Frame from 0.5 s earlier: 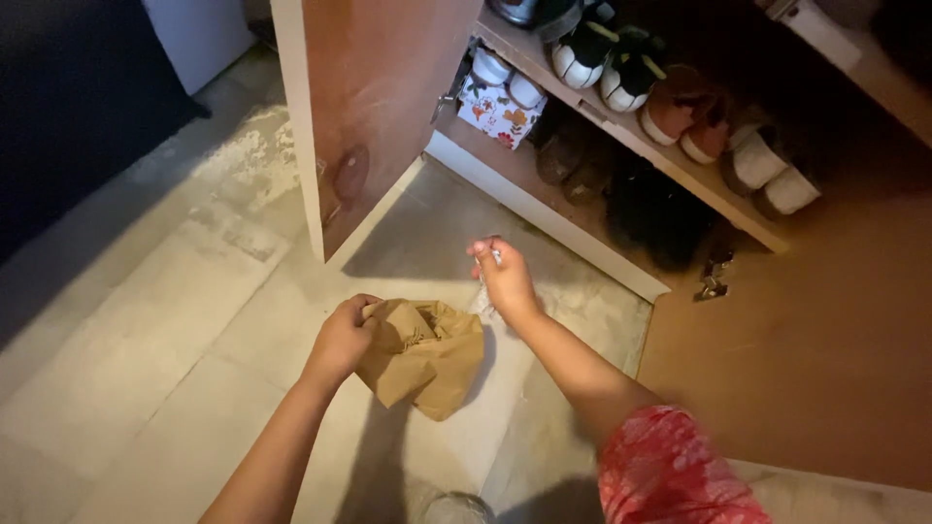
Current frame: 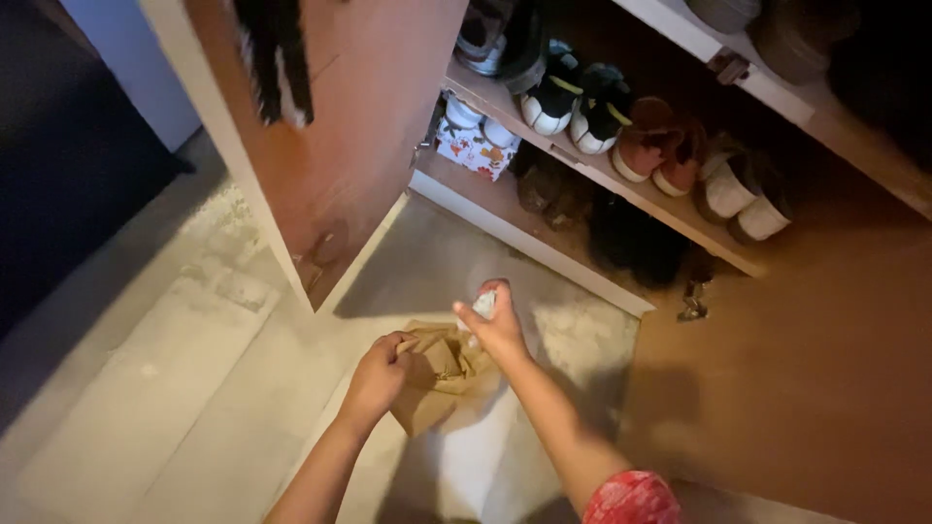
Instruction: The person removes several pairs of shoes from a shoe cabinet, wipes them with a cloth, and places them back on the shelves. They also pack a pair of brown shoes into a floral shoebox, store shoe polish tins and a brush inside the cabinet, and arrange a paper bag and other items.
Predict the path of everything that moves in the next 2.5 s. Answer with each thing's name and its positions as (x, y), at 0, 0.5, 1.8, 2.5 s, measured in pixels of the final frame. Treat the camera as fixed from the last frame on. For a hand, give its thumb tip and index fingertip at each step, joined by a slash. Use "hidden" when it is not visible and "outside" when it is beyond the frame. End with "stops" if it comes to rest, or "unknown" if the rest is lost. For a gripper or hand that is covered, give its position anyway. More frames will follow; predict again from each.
brown paper bag: (440, 376) (430, 336) (436, 196) (598, 243)
crumpled white wrapper: (479, 310) (496, 329) hidden hidden
wooden cabinet door: (335, 131) (335, 131) outside outside
wooden cabinet door: (794, 386) (794, 386) (794, 386) (766, 271)
left hand: (403, 355)/(412, 340) (418, 339)/(423, 326) outside (604, 148)/(600, 142)
right hand: (465, 304)/(481, 300) (479, 318)/(491, 308) outside outside

